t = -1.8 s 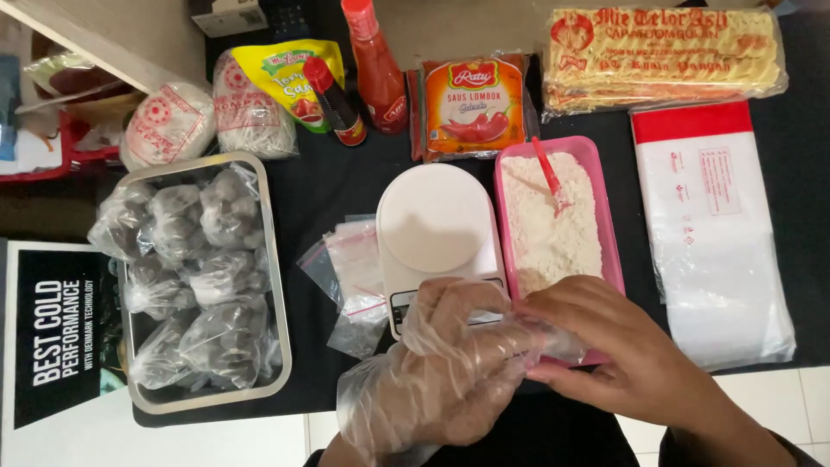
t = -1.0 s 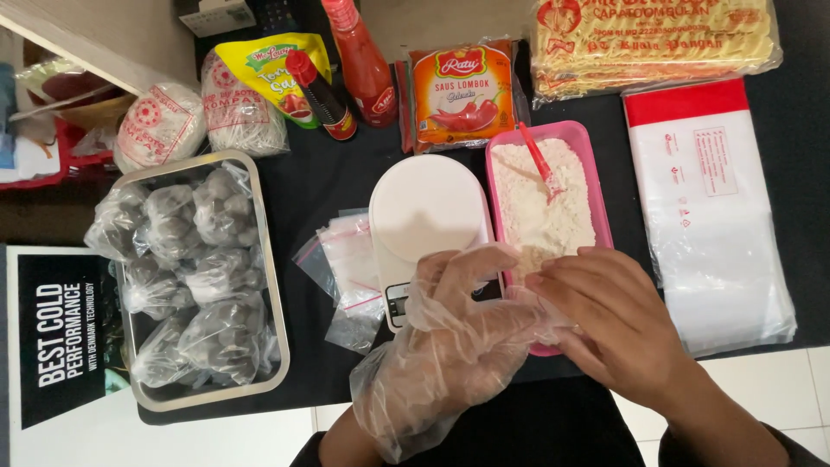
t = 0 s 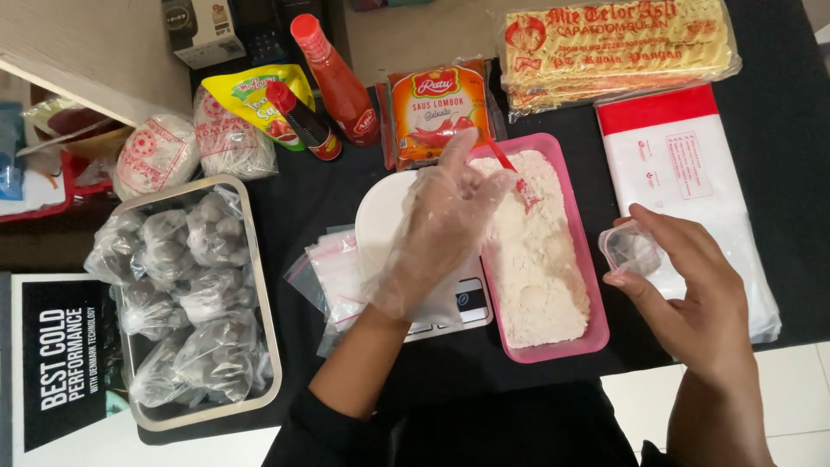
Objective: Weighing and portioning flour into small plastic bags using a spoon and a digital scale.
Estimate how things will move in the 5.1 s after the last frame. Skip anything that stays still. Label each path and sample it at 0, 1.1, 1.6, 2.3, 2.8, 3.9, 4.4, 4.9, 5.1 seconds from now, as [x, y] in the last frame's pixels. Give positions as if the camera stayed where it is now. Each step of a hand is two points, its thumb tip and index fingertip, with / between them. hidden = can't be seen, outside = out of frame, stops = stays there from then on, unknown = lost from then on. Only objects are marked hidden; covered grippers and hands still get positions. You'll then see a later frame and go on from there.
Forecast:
red plastic spoon: [511, 171] [481, 190] [483, 193] [465, 145] [487, 173] [463, 189] [449, 186] [475, 191] [492, 201]
small clear zip bag: [629, 249] [560, 199] [569, 178] [561, 184] [557, 181] [566, 176] [561, 178] [545, 197] [546, 196]
left hand: [505, 174]/[469, 126] [455, 166]/[470, 169] [447, 159]/[461, 171] [395, 105]/[423, 113] [434, 174]/[453, 174] [406, 159]/[428, 168] [388, 154]/[409, 162] [422, 179]/[438, 186] [439, 212]/[474, 212]
right hand: [611, 274]/[635, 211] [557, 241]/[538, 163] [569, 204]/[564, 148] [542, 214]/[550, 150] [537, 214]/[549, 147] [552, 205]/[568, 144] [545, 209]/[556, 140] [520, 227]/[533, 158] [520, 221]/[535, 157]

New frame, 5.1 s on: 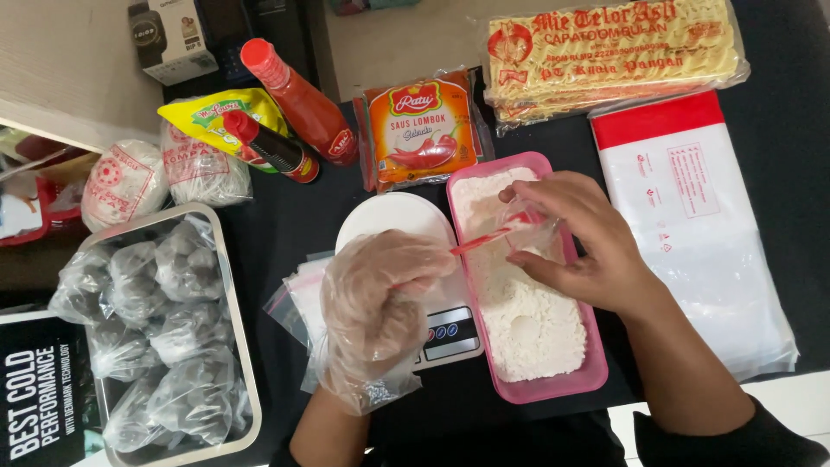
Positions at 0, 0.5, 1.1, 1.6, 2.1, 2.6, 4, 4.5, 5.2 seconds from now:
red plastic spoon: [469, 245] [481, 256] [460, 248] [438, 225] [437, 222] [429, 230] [427, 238] [443, 236] [440, 241]
small clear zip bag: [533, 230] [534, 238] [533, 240] [560, 213] [548, 217] [548, 220] [570, 212] [567, 215] [561, 222]
left hand: [409, 261]/[448, 262] [438, 264]/[458, 263] [413, 266]/[425, 255] [406, 217]/[421, 213] [390, 203]/[415, 213] [363, 204]/[387, 209] [381, 234]/[386, 228] [394, 205]/[413, 215] [395, 206]/[416, 220]
right hand: [507, 254]/[519, 189] [506, 259]/[518, 198] [503, 265]/[510, 203] [536, 252]/[550, 167] [531, 252]/[526, 170] [528, 258]/[539, 179] [548, 244]/[573, 170] [545, 249]/[571, 176] [538, 260]/[561, 181]

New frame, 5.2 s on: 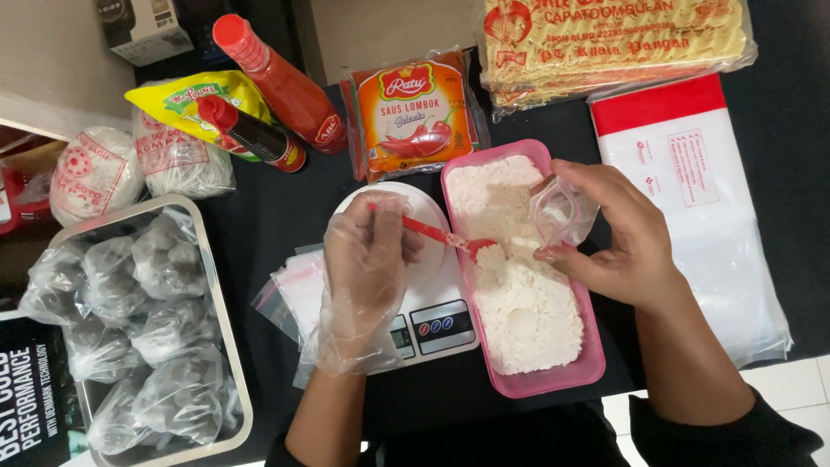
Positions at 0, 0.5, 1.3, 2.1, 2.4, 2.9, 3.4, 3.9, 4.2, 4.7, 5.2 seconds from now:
red plastic spoon: [436, 233] [431, 217] [422, 223] [424, 223] [405, 226] [422, 232] [473, 258] [418, 248] [429, 233] [432, 229] [427, 222]
small clear zip bag: [562, 213] [561, 216] [560, 214] [562, 213] [549, 217] [539, 232] [533, 234] [553, 209] [563, 193] [567, 197] [563, 203]
left hand: [388, 197]/[409, 212] [388, 196]/[412, 214] [371, 193]/[399, 209] [369, 196]/[390, 206] [325, 203]/[355, 213] [328, 224]/[377, 226] [427, 292]/[447, 268] [315, 287]/[355, 264] [388, 213]/[409, 221] [378, 194]/[406, 213] [372, 191]/[400, 206]
right hand: [537, 252]/[562, 170] [540, 255]/[558, 174] [542, 252]/[561, 175] [543, 250]/[564, 172] [528, 254]/[539, 175] [514, 268]/[518, 192] [507, 269]/[515, 197] [535, 239]/[548, 169] [547, 217]/[561, 147] [554, 220]/[551, 148] [539, 238]/[547, 151]

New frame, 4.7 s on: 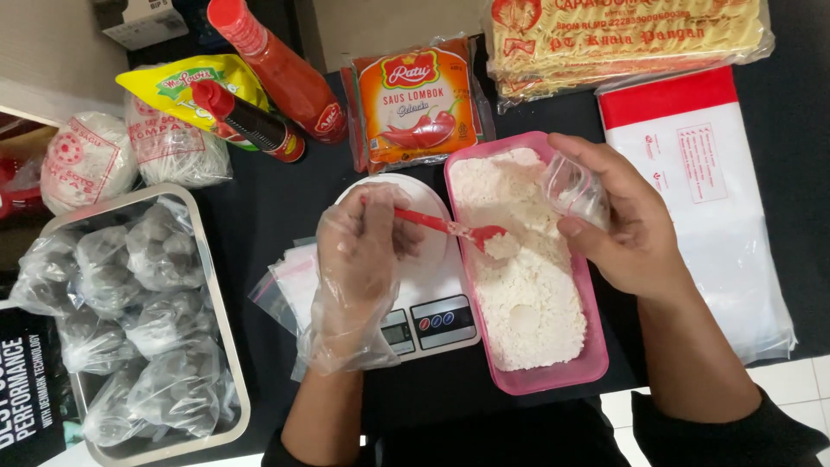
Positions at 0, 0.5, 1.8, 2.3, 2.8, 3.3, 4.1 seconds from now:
red plastic spoon: [434, 223] [429, 216] [503, 275] [510, 278] [513, 281] [493, 264] [425, 247]
small clear zip bag: [576, 192] [572, 198] [546, 235] [549, 238] [545, 250] [541, 253] [560, 206]
left hand: [380, 186]/[409, 206] [373, 183]/[402, 199] [492, 326]/[494, 304] [499, 346]/[498, 313] [516, 340]/[508, 311] [463, 306]/[479, 283] [318, 304]/[365, 274]
right hand: [562, 215]/[560, 141] [545, 234]/[557, 144] [516, 275]/[534, 191] [516, 265]/[539, 193] [519, 276]/[524, 208] [505, 282]/[512, 206] [529, 233]/[556, 158]

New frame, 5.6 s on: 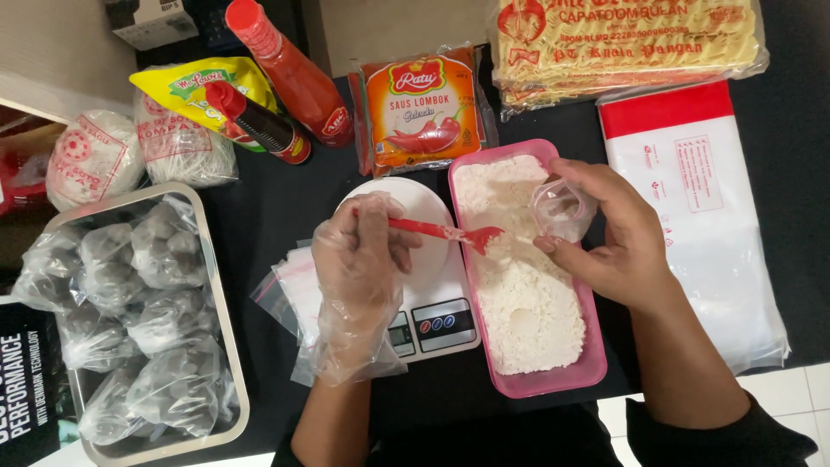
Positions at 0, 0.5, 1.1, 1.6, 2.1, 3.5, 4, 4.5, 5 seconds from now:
red plastic spoon: [429, 230] [415, 227] [407, 229] [421, 221] [418, 217] [412, 219] [462, 234] [480, 246] [414, 238]
small clear zip bag: [563, 211] [554, 214] [549, 220] [561, 214] [561, 215] [557, 219] [547, 234] [542, 236] [561, 208]
left hand: [373, 196]/[399, 210] [347, 199]/[377, 212] [328, 204]/[366, 213] [365, 195]/[394, 209] [357, 194]/[384, 206] [321, 198]/[355, 210] [383, 221]/[415, 232] [425, 271]/[446, 260] [315, 245]/[350, 246]
right hand: [540, 239]/[559, 167] [530, 246]/[549, 167] [530, 250]/[534, 176] [543, 242]/[554, 168] [543, 243]/[554, 170] [539, 247]/[547, 172] [521, 262]/[529, 182] [518, 269]/[528, 183] [537, 236]/[559, 158]

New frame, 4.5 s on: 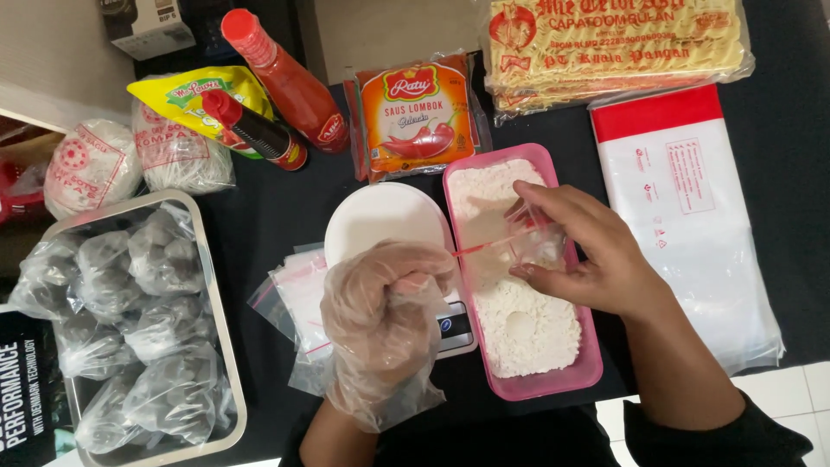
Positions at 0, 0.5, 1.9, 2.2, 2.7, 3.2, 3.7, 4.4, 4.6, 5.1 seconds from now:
red plastic spoon: [475, 249] [409, 242] [426, 232] [407, 230] [417, 236] [492, 276] [410, 248] [448, 230] [429, 220] [422, 227]
small clear zip bag: [537, 239] [556, 211] [556, 212] [551, 220] [536, 237] [532, 252] [591, 206] stops
left hand: [420, 274]/[441, 263] [312, 250]/[347, 250] [376, 199]/[400, 212] [347, 201]/[379, 215] [342, 217]/[377, 230] [440, 298]/[473, 288] [336, 280]/[362, 264] [433, 224]/[441, 221] [393, 204]/[407, 207] [381, 200]/[403, 209]
right hand: [514, 271]/[522, 187] [533, 239]/[552, 162] [531, 244]/[555, 163] [529, 251]/[545, 170] [510, 270]/[520, 191] [503, 278]/[522, 206] [572, 240]/[602, 153] [586, 240]/[600, 148] [579, 240]/[598, 147] [575, 238]/[597, 146]

